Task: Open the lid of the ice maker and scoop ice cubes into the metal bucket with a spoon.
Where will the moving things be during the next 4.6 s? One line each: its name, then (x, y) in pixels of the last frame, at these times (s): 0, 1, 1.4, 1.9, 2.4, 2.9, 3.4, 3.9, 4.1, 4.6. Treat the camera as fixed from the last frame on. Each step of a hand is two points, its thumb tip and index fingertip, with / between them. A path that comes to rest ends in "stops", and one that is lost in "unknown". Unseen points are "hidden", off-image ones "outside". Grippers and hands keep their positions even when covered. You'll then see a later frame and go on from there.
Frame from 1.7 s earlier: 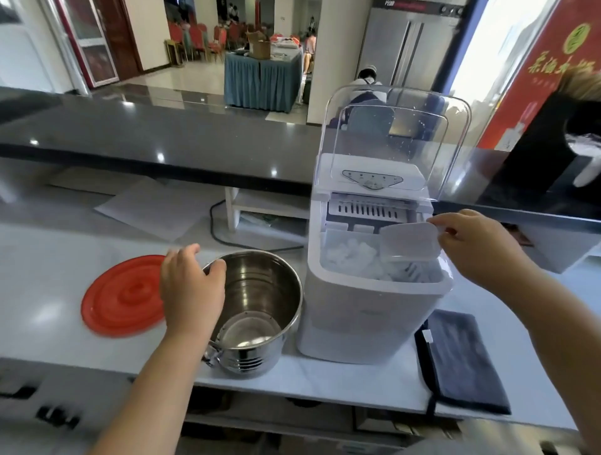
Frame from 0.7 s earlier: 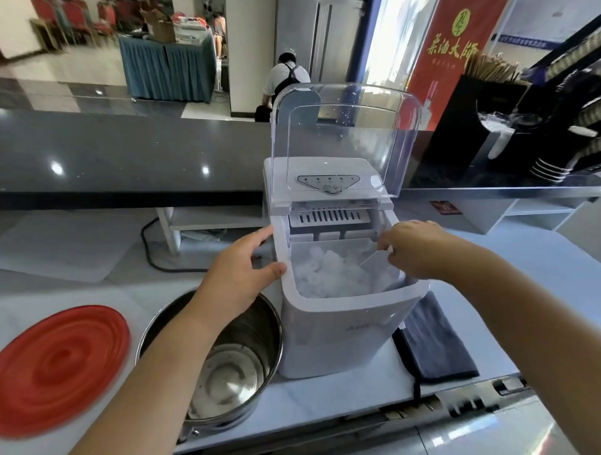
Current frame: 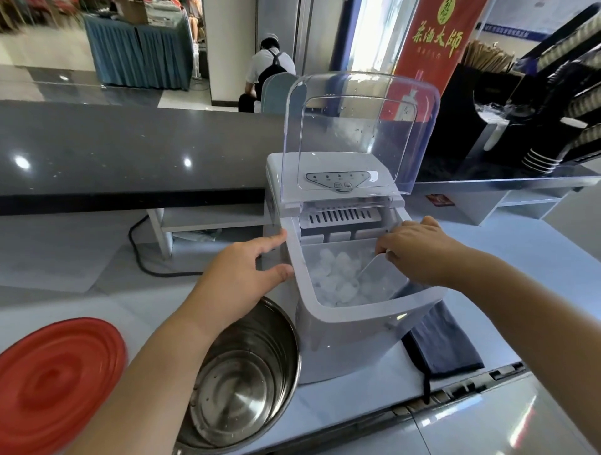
translucent white plastic ice scoop: (380, 277) (382, 273) (389, 272) (372, 276) (363, 286) (357, 269) (355, 264) (354, 260) (357, 256) (366, 254)
left hand: (296, 268)/(289, 224) (304, 270)/(290, 227) (302, 270)/(292, 230) (299, 274)/(290, 232) (300, 272)/(291, 230) (302, 269)/(291, 228) (299, 269)/(291, 232) (284, 262)/(275, 231) (272, 262)/(266, 231) (269, 261)/(265, 232)
right hand: (384, 244)/(372, 247) (395, 247)/(370, 250) (400, 254)/(387, 252) (383, 262)/(382, 253) (378, 280)/(394, 276) (379, 260)/(396, 253) (379, 255)/(398, 251) (384, 261)/(404, 254) (391, 260)/(411, 252) (401, 264)/(420, 255)

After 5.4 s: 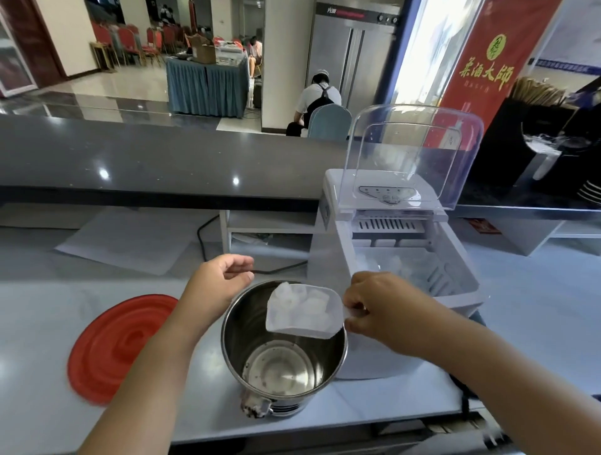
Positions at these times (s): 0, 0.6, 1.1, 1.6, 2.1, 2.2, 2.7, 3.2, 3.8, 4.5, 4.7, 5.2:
translucent white plastic ice scoop: (307, 311) (271, 343) (296, 319) (395, 254) (443, 254) (442, 258) (433, 270) (433, 271) (423, 280) (396, 287) (401, 282) (399, 272)
left hand: (251, 275)/(255, 261) (245, 289)/(261, 275) (244, 273)/(259, 264) (312, 259)/(323, 252) (356, 261)/(352, 230) (355, 261)/(346, 227) stops
right hand: (341, 318)/(366, 319) (308, 340)/(303, 330) (336, 321)/(326, 312) (428, 264)/(424, 254) (475, 236)/(458, 227) (466, 237)/(450, 227) (446, 243)/(431, 240) (436, 256)/(420, 245) (435, 272)/(421, 260) (413, 283)/(411, 277) (421, 278)/(420, 270) (423, 270)/(426, 261)

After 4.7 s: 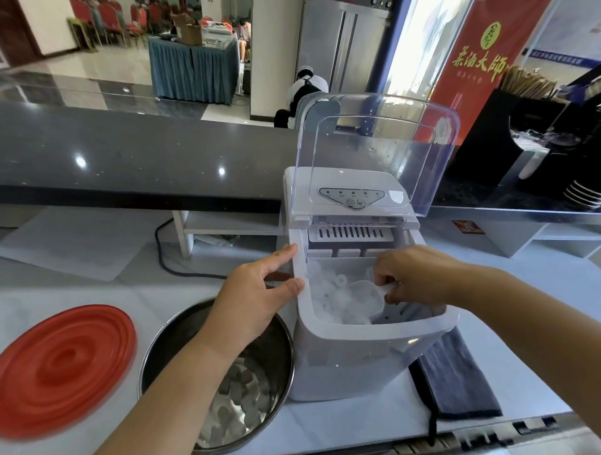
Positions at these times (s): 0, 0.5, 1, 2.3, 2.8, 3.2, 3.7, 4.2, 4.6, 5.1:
translucent white plastic ice scoop: (362, 300) (359, 289) (360, 286) (320, 270) (220, 349) (200, 370) (210, 367) (327, 279) (404, 280) (397, 290)
left hand: (303, 281)/(296, 240) (302, 281)/(295, 239) (304, 279)/(297, 238) (229, 275)/(236, 255) (181, 307)/(201, 294) (178, 307)/(200, 293) (178, 302)/(203, 291) (237, 272)/(250, 262) (296, 269)/(294, 246) (300, 269)/(295, 243)
right hand: (384, 296)/(384, 286) (386, 288)/(390, 277) (391, 292)/(401, 281) (357, 283)/(361, 274) (252, 354)/(262, 349) (234, 372)/(239, 360) (253, 362)/(242, 352) (360, 291)/(360, 282) (437, 259)/(422, 255) (410, 264)/(390, 251)

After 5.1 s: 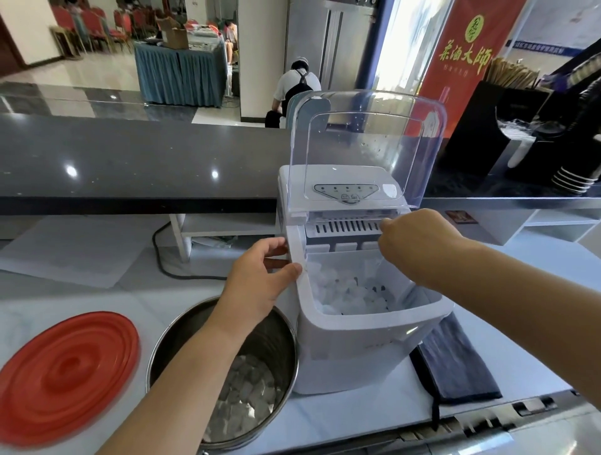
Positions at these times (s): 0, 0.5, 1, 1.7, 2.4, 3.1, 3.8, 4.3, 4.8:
translucent white plastic ice scoop: (394, 280) (385, 283) (364, 293) (360, 282) (345, 275) (338, 247) (230, 339) (206, 373) (232, 342)
left hand: (299, 264)/(293, 239) (301, 265)/(293, 240) (300, 265)/(291, 239) (301, 263)/(293, 238) (299, 263)/(288, 236) (227, 265)/(238, 251) (186, 304)/(206, 299) (186, 301)/(207, 296) (188, 301)/(207, 293)
right hand: (405, 253)/(386, 242) (399, 270)/(386, 254) (386, 292)/(388, 281) (387, 289)/(393, 278) (374, 287)/(382, 280) (369, 263)/(372, 255) (268, 338)/(273, 327) (252, 364)/(244, 349) (275, 330)/(266, 321)

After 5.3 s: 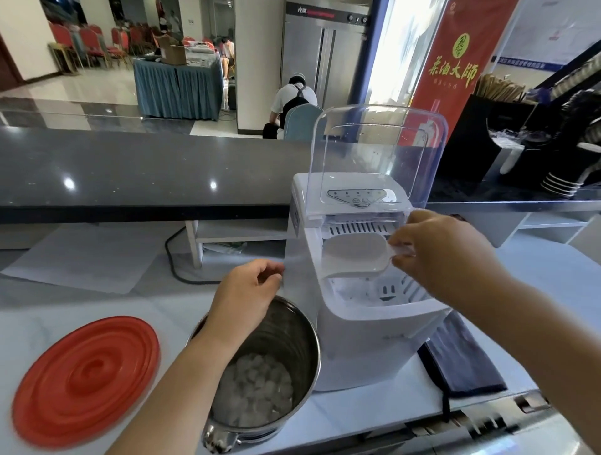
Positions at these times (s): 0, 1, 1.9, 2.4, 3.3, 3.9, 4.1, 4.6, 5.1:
translucent white plastic ice scoop: (357, 255) (388, 280) (369, 295) (365, 289) (364, 269) (377, 260) (370, 262) (300, 297) (250, 358)
left hand: (277, 272)/(286, 263) (320, 257)/(311, 240) (321, 256)/(311, 240) (322, 256)/(313, 240) (319, 257)/(311, 242) (302, 264)/(301, 250) (291, 265)/(294, 255) (239, 273)/(247, 269) (203, 303)/(220, 296)
right hand: (392, 252)/(389, 251) (422, 262)/(404, 260) (391, 287)/(389, 284) (388, 280)/(386, 278) (392, 271)/(396, 267) (406, 273)/(407, 271) (400, 277)/(399, 272) (334, 306)/(337, 305) (284, 354)/(286, 348)

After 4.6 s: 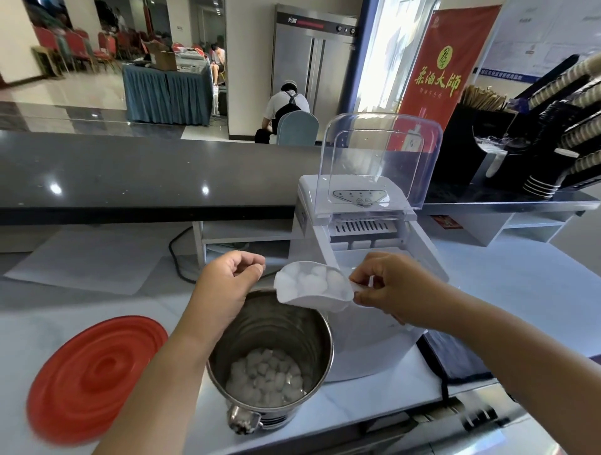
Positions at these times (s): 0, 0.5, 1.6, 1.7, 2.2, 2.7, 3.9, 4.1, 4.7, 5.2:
translucent white plastic ice scoop: (316, 286) (271, 344) (307, 304) (327, 287) (396, 258) (394, 273) (363, 283) (362, 282) (368, 271) (365, 248)
left hand: (259, 265)/(266, 262) (224, 296)/(240, 288) (254, 269)/(268, 264) (265, 266)/(277, 261) (314, 261)/(314, 249) (330, 257)/(320, 235) (332, 256)/(322, 235) (331, 256)/(322, 235) (332, 256)/(321, 235) (287, 259)/(290, 248)
right hand: (348, 294)/(351, 292) (303, 339)/(303, 335) (341, 296)/(331, 285) (361, 289)/(353, 276) (421, 248)/(407, 244) (419, 256)/(404, 253) (387, 283)/(388, 278) (388, 284)/(391, 279) (395, 277)/(397, 275) (394, 259)/(393, 257)

